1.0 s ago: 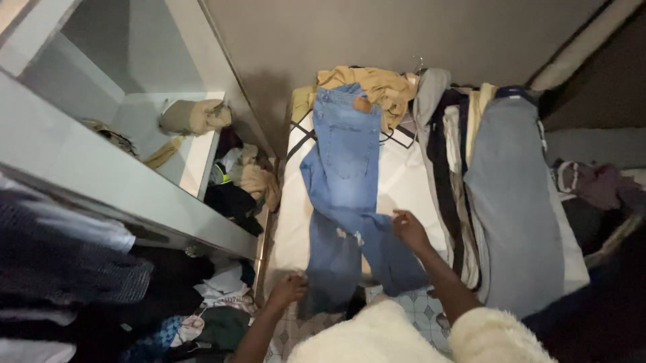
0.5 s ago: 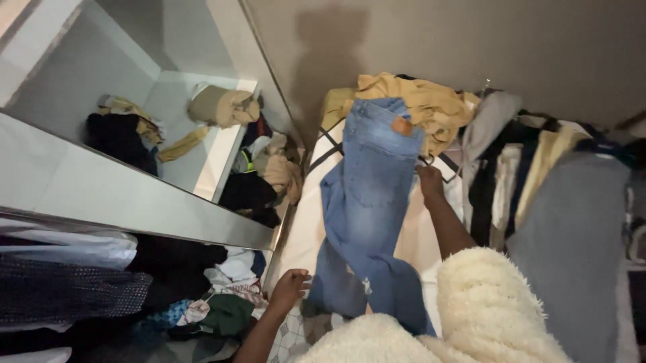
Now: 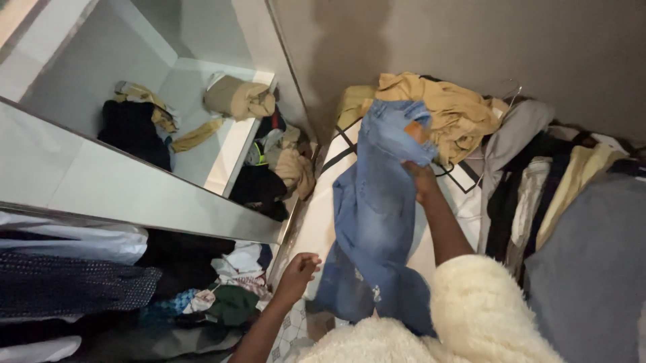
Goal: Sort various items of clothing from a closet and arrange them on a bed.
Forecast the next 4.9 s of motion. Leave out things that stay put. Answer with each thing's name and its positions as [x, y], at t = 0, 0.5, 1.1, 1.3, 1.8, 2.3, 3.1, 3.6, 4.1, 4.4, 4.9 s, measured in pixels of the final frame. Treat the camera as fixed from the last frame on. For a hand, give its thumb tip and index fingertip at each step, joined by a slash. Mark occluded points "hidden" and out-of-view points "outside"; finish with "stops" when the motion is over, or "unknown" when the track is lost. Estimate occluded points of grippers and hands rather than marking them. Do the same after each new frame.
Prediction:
blue denim jeans: [380, 207] [378, 216] [352, 220] [388, 243] [391, 315] [446, 351] outside outside outside outside outside
left hand: [314, 259]/[316, 256] [323, 210]/[315, 186] [219, 224]/[229, 202] [108, 225]/[127, 205] [258, 297]/[282, 284] [334, 324]/[359, 294] outside [460, 302]/[430, 297] outside outside outside
right hand: [403, 161]/[402, 157] [335, 257]/[336, 236] [506, 316]/[506, 301] outside outside outside unknown

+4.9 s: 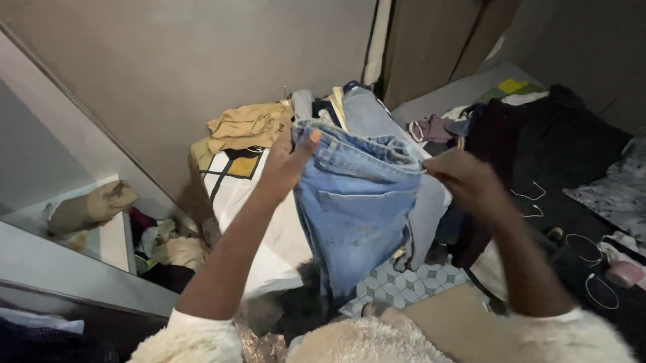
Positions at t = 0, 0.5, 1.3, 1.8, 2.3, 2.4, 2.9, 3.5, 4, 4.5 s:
blue denim jeans: [355, 214] [353, 221] [366, 210] [443, 181] [472, 152] [468, 137] [391, 127] stops
left hand: [317, 136]/[318, 130] [326, 141]/[328, 145] [316, 131]/[327, 127] [405, 143]/[391, 79] [428, 87]/[424, 60] [416, 72]/[408, 53] [316, 131]/[307, 131] [255, 235]/[255, 232] [197, 263]/[197, 259] [141, 275]/[144, 265]
right hand: [434, 175]/[427, 164] [421, 184]/[405, 191] [408, 221]/[430, 155] [497, 159]/[504, 147] [514, 102]/[518, 81] [499, 84]/[502, 69] [396, 125]/[398, 113] [361, 162]/[356, 154] [308, 155]/[302, 149] [265, 167]/[261, 164]

